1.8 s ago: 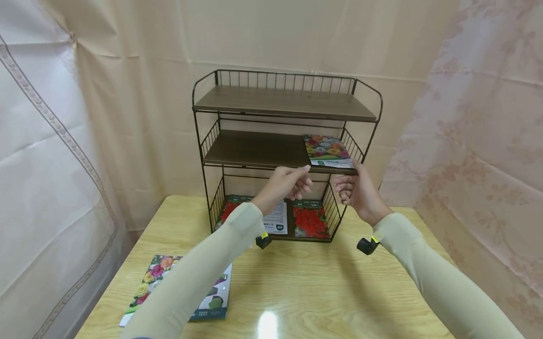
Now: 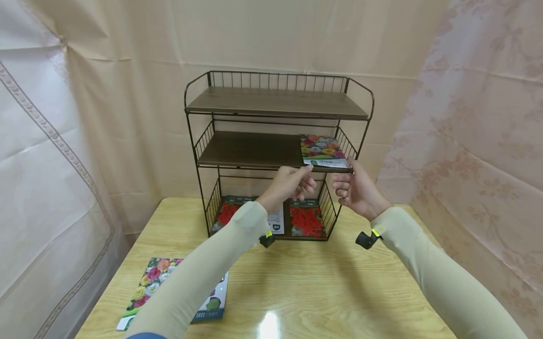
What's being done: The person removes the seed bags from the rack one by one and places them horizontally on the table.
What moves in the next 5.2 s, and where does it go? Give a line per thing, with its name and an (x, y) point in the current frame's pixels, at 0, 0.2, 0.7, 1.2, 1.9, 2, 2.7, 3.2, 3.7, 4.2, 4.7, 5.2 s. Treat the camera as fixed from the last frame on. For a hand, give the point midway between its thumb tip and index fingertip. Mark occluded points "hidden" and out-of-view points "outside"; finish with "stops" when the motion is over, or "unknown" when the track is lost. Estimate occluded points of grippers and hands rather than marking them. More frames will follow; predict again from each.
multicolored flower seed packet: (323, 151) (323, 150) (319, 153) (320, 156) (323, 156) (322, 155) (318, 163) (315, 173) (309, 183) (300, 200) (291, 210) (289, 221)
left hand: (313, 176) (313, 177) (312, 175) (310, 172) (308, 173) (307, 174) (301, 191) (298, 204) (288, 219) (281, 236) (274, 247) (271, 256)
right hand: (340, 168) (336, 168) (337, 173) (338, 177) (340, 181) (340, 181) (338, 194) (338, 205) (331, 220) (322, 238) (313, 247) (311, 255)

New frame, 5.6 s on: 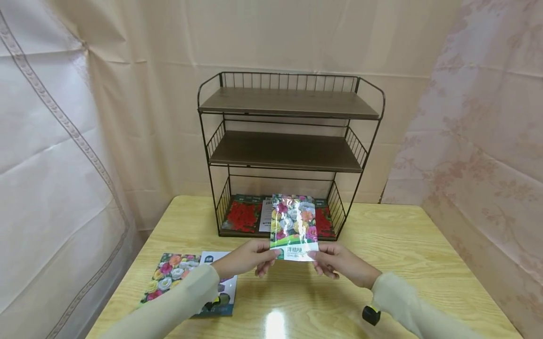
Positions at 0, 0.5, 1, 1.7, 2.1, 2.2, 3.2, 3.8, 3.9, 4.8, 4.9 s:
multicolored flower seed packet: (294, 226) (289, 232) (283, 237) (278, 246) (276, 253) (275, 253) (271, 264) (265, 270) (265, 271) (260, 279) (259, 279)
left hand: (277, 259) (273, 264) (266, 270) (260, 278) (257, 284) (255, 285) (253, 295) (249, 303) (248, 305) (242, 310) (241, 312)
right hand: (315, 260) (310, 265) (303, 270) (298, 278) (293, 286) (292, 287) (288, 299) (284, 305) (283, 305) (279, 309) (279, 310)

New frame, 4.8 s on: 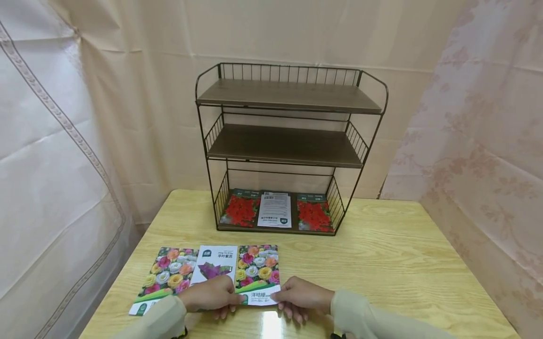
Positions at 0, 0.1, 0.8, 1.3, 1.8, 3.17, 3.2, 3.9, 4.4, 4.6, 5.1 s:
left hand: (241, 305) (240, 307) (235, 311) (234, 290) (238, 256) (238, 227) (238, 228) (234, 223) (234, 224) (234, 225) (229, 227)
right hand: (278, 304) (278, 305) (276, 311) (281, 301) (282, 271) (248, 232) (248, 231) (249, 226) (248, 228) (251, 230) (256, 227)

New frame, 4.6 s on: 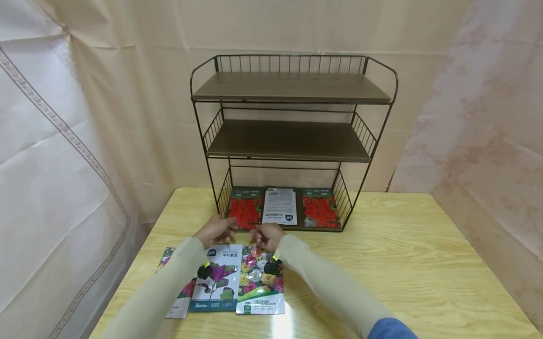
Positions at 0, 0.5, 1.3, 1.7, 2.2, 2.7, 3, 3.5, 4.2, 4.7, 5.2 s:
red flower seed packet: (245, 208) (247, 210) (246, 212) (245, 212) (246, 209) (246, 207) (249, 208) (253, 212) (262, 220) (267, 225) (276, 235)
left hand: (238, 224) (233, 226) (236, 227) (235, 227) (235, 219) (235, 222) (238, 227) (242, 234) (253, 245) (259, 252) (268, 265)
right hand: (255, 228) (261, 226) (258, 226) (258, 226) (256, 229) (260, 226) (263, 225) (269, 231) (280, 241) (288, 247) (298, 259)

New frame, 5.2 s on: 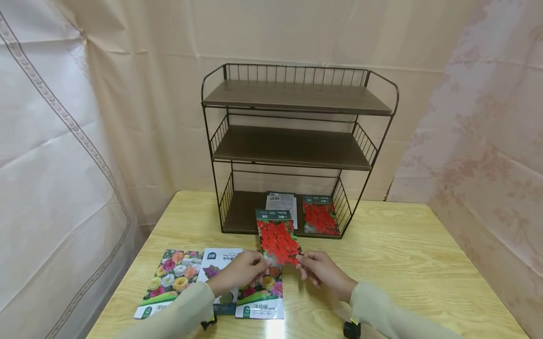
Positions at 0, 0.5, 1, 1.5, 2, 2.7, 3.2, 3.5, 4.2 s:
red flower seed packet: (278, 238) (286, 244) (293, 250) (304, 257) (311, 266) (317, 274) (314, 282) stops
left hand: (269, 268) (277, 276) (285, 285) (294, 292) (302, 300) (304, 310) (299, 313) (296, 313) (294, 317)
right hand: (299, 263) (307, 269) (317, 275) (327, 285) (335, 295) (338, 304) (335, 310) (334, 315) (336, 320)

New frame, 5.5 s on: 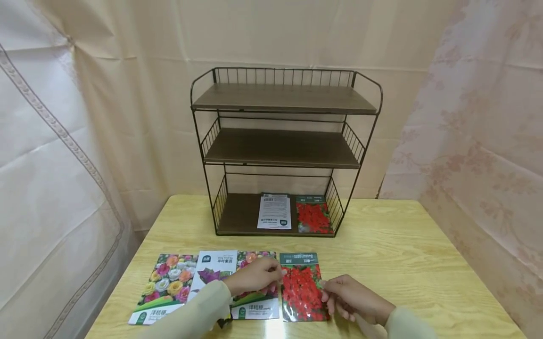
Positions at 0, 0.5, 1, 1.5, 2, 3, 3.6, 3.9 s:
left hand: (283, 277) (271, 245) (262, 231) (261, 232) (261, 231) (261, 232) (261, 233) (265, 236)
right hand: (323, 293) (312, 262) (300, 243) (293, 236) (288, 234) stops

